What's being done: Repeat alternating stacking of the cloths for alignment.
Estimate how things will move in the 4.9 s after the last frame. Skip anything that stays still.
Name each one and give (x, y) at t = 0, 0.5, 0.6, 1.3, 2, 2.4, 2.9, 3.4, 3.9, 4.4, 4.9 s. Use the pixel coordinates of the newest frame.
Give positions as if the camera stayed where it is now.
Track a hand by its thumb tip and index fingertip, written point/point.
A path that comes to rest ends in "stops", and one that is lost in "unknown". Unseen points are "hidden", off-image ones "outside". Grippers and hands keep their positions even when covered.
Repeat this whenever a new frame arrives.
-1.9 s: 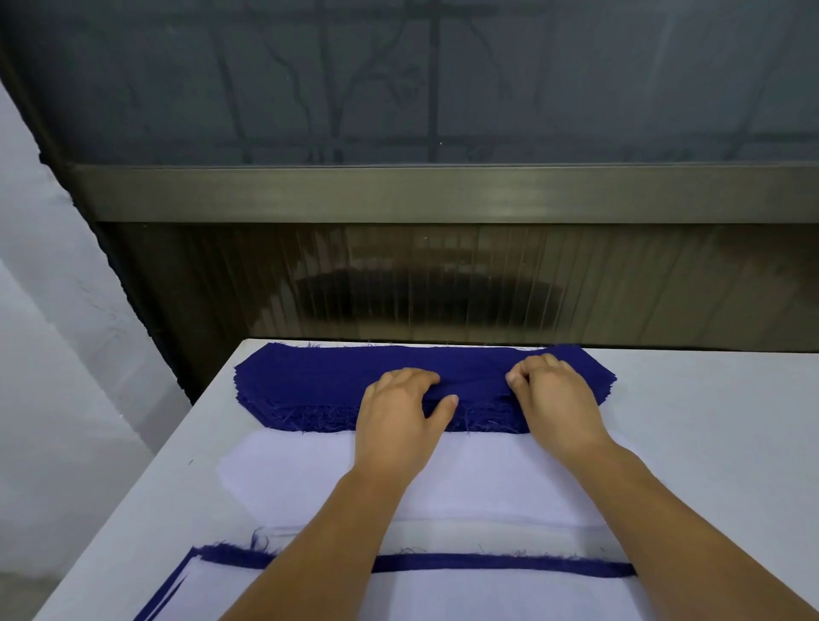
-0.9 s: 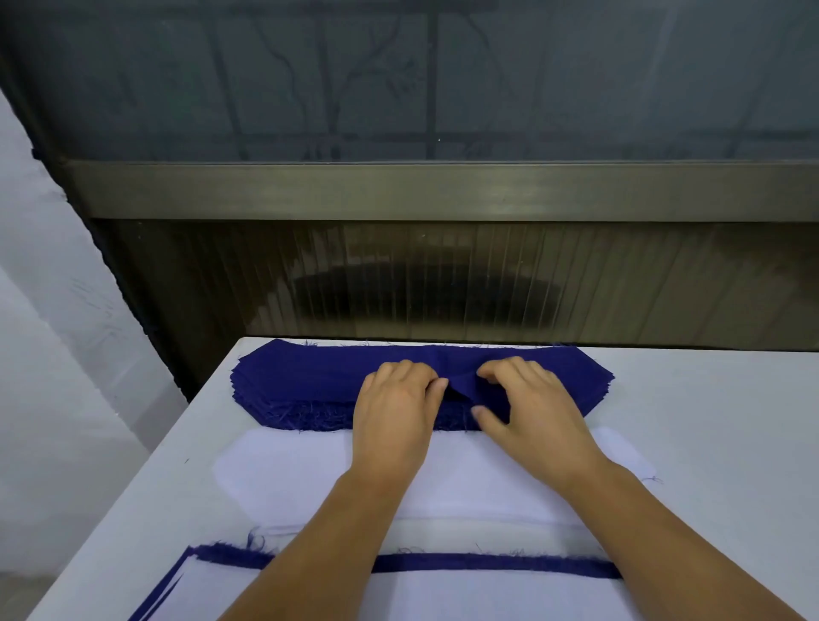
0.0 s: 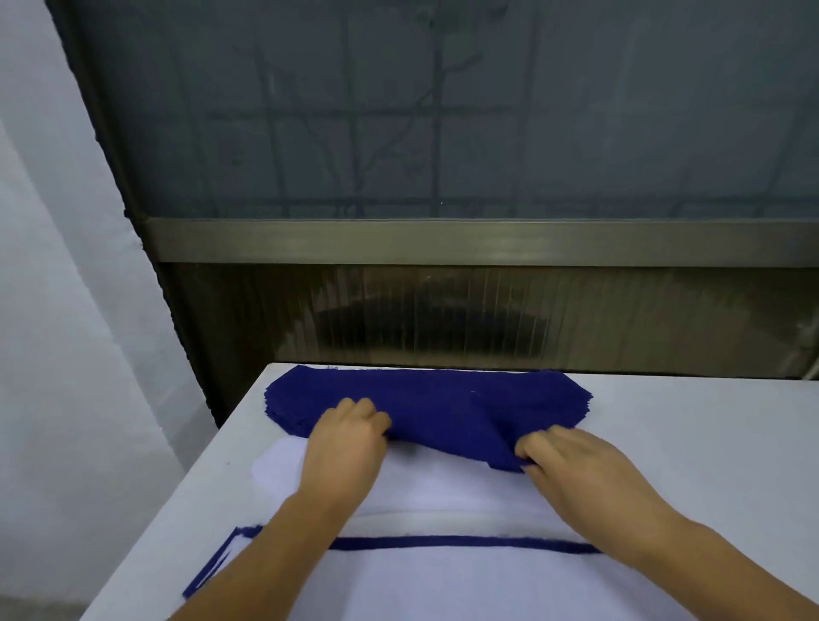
dark blue cloth piece: (442, 423) (453, 490) (451, 509) (458, 582) (469, 601) (469, 601) (469, 601) (469, 601) (469, 601) (469, 601) hidden
dark blue cloth piece: (429, 379) (429, 379) (429, 379) (429, 379) (429, 379) (429, 379) (432, 389) (436, 389) (447, 460) (458, 568) (463, 616)
left hand: (380, 425)/(391, 418) (299, 520)/(319, 506) (284, 531)/(299, 526) (267, 620)/outside (307, 508)/(276, 548) (443, 404)/(439, 383) (446, 409)/(439, 387) (445, 407)/(444, 402) (348, 472)/(359, 471) (246, 595)/(270, 582) outside
right hand: (527, 488)/(521, 470) (625, 540)/(616, 532) (625, 547)/(622, 549) outside (651, 550)/(645, 532) (508, 401)/(505, 398) (507, 393)/(510, 406) (475, 427)/(482, 407) (543, 515)/(541, 507) (658, 594)/(636, 602) outside

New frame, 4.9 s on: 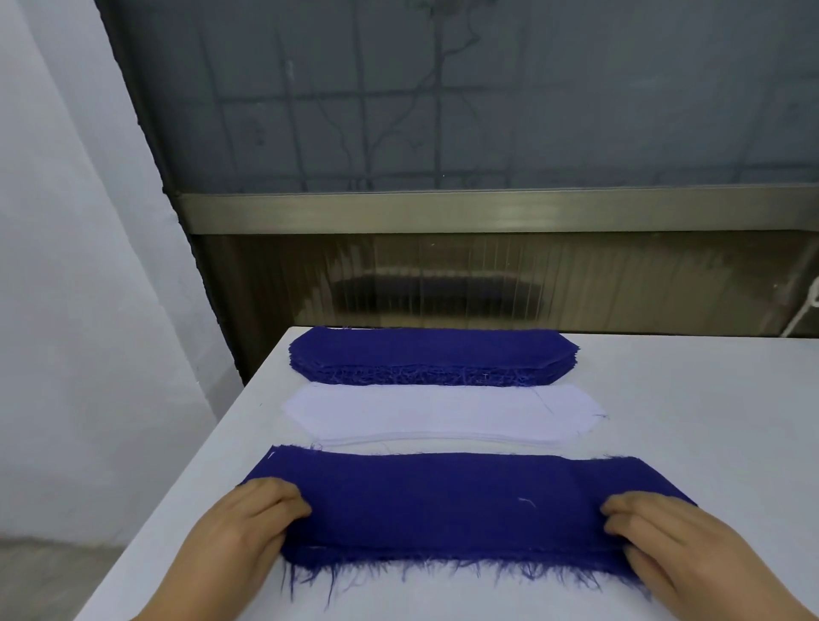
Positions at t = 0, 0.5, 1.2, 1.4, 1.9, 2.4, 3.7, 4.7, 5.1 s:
white cloth piece: (443, 411) (443, 411) (443, 411) (455, 410) (450, 409) (447, 401) (457, 503) (458, 514) (458, 514)
left hand: (296, 503)/(308, 515) (287, 510)/(287, 521) (444, 411)/(443, 403) (455, 416)/(446, 397) (410, 391)/(421, 380) (344, 386)/(355, 388) (303, 507)/(308, 501) (448, 412)/(438, 392) (421, 394)/(426, 392)
right hand: (631, 519)/(606, 530) (650, 509)/(651, 521) (513, 413)/(516, 412) (515, 398)/(518, 410) (489, 409)/(502, 401) (535, 396)/(527, 400) (634, 519)/(624, 514) (512, 395)/(517, 413) (498, 408)/(504, 400)

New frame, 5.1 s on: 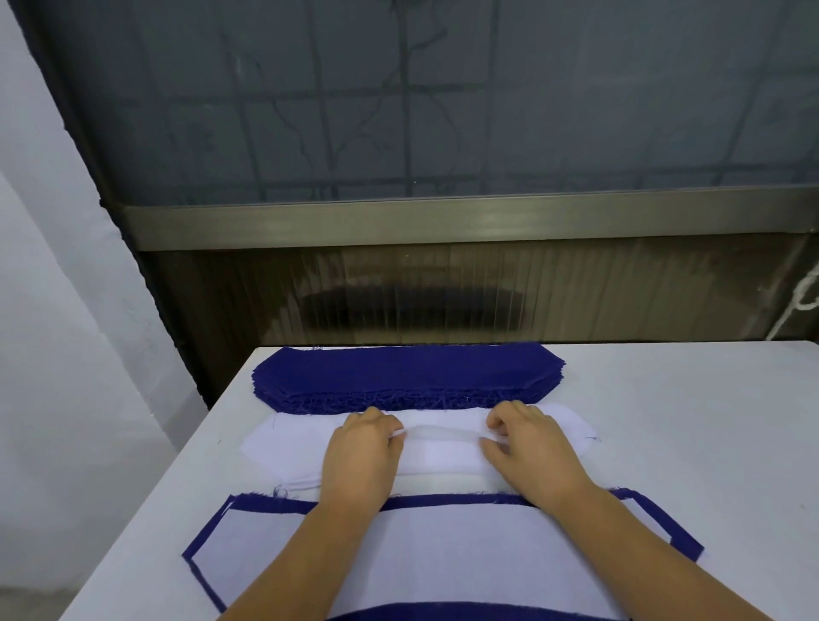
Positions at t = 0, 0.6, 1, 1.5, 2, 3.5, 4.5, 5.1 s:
white cloth piece: (429, 433) (417, 433) (437, 535) (439, 550) (439, 553) (445, 555) stops
dark blue cloth piece: (408, 369) (408, 369) (408, 369) (408, 369) (408, 369) (414, 362) (418, 380) (437, 461)
left hand: (397, 423)/(403, 419) (295, 431)/(307, 424) (270, 547)/(285, 541) (267, 600)/(289, 584) (243, 569)/(243, 569) (419, 380)/(412, 360) (406, 402)/(403, 400) (290, 467)/(304, 459)
right hand: (481, 435)/(488, 425) (531, 418)/(526, 423) (606, 563)/(585, 552) (614, 591)/(590, 583) (647, 543)/(651, 556) (498, 359)/(500, 368) (482, 392)/(472, 389) (588, 474)/(575, 478)

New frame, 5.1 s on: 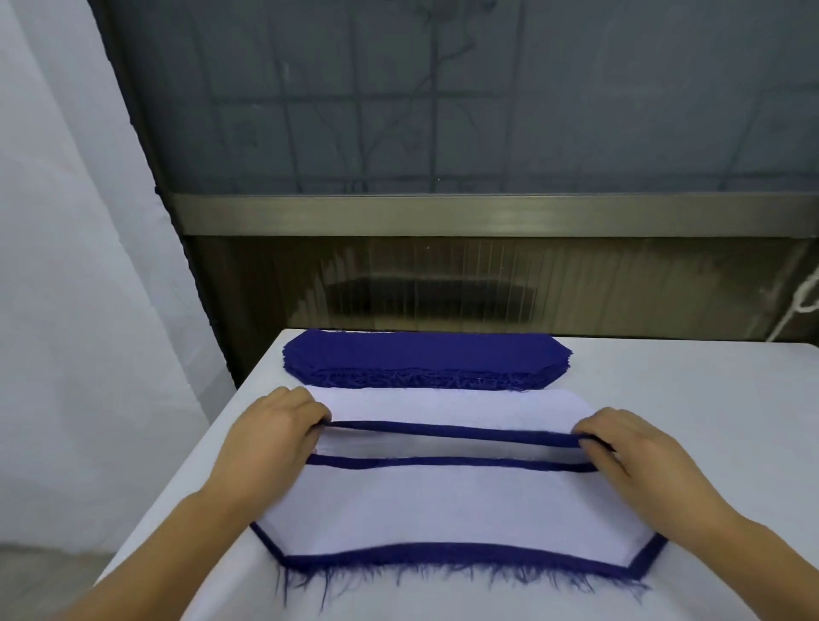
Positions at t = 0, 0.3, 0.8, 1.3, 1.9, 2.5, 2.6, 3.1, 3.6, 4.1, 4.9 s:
dark blue cloth piece: (450, 431) (457, 483) (459, 504) (461, 511) (461, 511) (461, 511) (461, 511) (461, 511) (461, 511) (461, 511) hidden
dark blue cloth piece: (426, 352) (426, 352) (426, 352) (426, 352) (426, 352) (432, 347) (431, 347) (435, 348) (435, 366) (446, 439) (449, 505)
left hand: (323, 426)/(334, 420) (288, 504)/(312, 493) (289, 500)/(305, 505) (301, 437)/(283, 471) (428, 362)/(425, 345) (436, 362)/(425, 345) (435, 361)/(428, 347) (421, 348)/(422, 354) (382, 381)/(394, 367) (276, 452)/(303, 428) (236, 513)/(273, 491)
right hand: (588, 444)/(576, 446) (615, 508)/(594, 512) (616, 535)/(589, 543) (610, 451)/(640, 475) (505, 360)/(504, 355) (512, 345)/(510, 364) (512, 344)/(512, 364) (461, 369)/(472, 358) (496, 377)/(492, 376) (595, 451)/(589, 452) (610, 535)/(591, 545)

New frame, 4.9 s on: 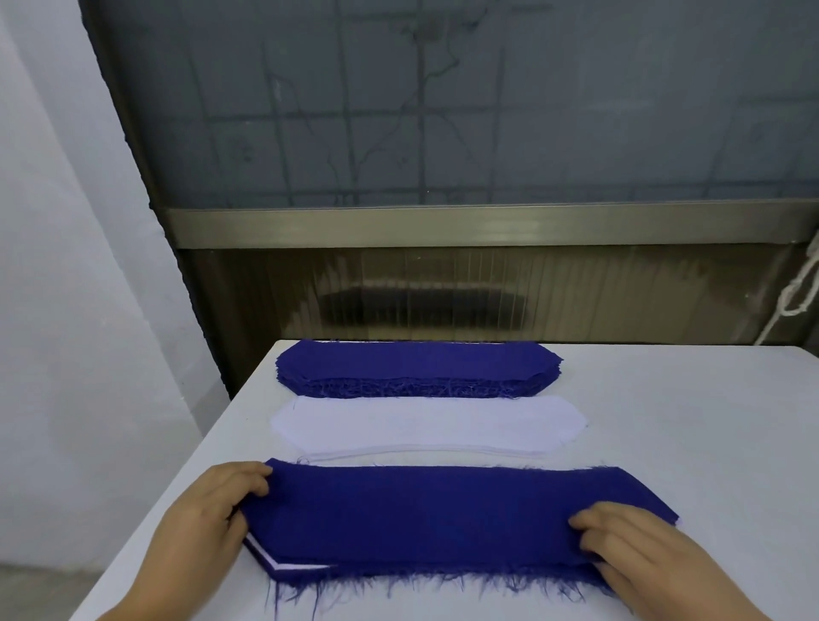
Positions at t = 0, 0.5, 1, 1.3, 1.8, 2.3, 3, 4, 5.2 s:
white cloth piece: (429, 424) (429, 424) (429, 424) (429, 424) (441, 420) (439, 417) (433, 412) (444, 511) (449, 525)
left hand: (228, 526)/(265, 503) (232, 510)/(255, 514) (401, 418)/(412, 402) (433, 422)/(433, 412) (429, 417)/(431, 404) (407, 409)/(418, 415) (316, 434)/(324, 422) (311, 534)/(321, 533) (419, 424)/(413, 407)
right hand: (597, 540)/(581, 551) (604, 544)/(604, 552) (510, 427)/(507, 424) (498, 433)/(500, 430) (506, 406)/(509, 423) (511, 411)/(503, 412) (550, 420)/(543, 423) (596, 520)/(598, 532) (514, 407)/(519, 426)

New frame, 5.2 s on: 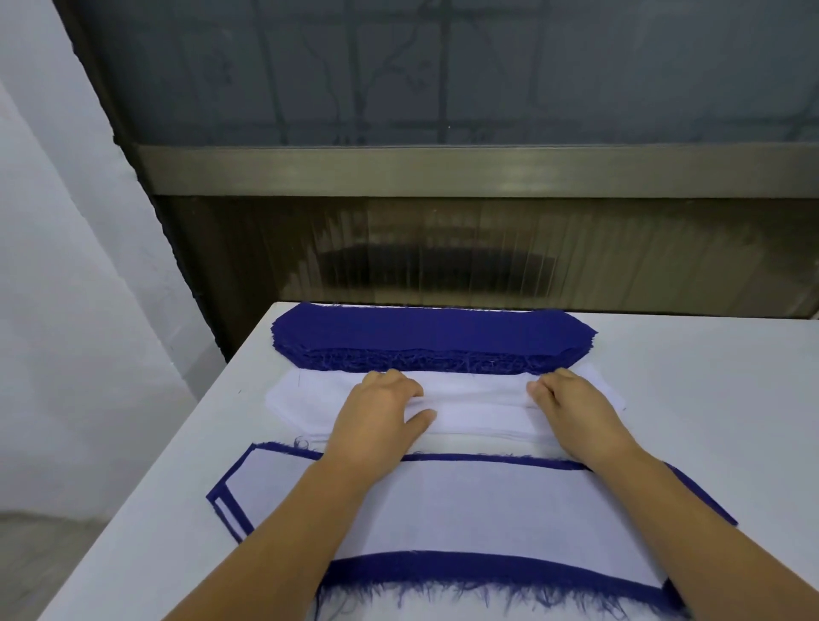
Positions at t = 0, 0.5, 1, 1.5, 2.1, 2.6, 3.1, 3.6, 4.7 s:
white cloth piece: (445, 399) (450, 398) (460, 473) (460, 501) (463, 508) (473, 508) stops
dark blue cloth piece: (433, 329) (433, 329) (433, 329) (433, 329) (433, 329) (433, 329) (433, 329) (439, 325) (450, 338)
left hand: (432, 403)/(425, 383) (402, 383)/(411, 387) (320, 488)/(341, 475) (304, 526)/(322, 510) (319, 545)/(325, 524) (284, 463)/(263, 491) (443, 338)/(440, 313) (452, 342)/(440, 327) (378, 354)/(385, 338)
right hand: (541, 385)/(545, 408) (523, 398)/(522, 396) (587, 487)/(580, 492) (622, 540)/(596, 527) (620, 561)/(604, 543) (676, 499)/(688, 515) (518, 337)/(513, 330) (510, 323)/(516, 344) (533, 374)/(524, 366)

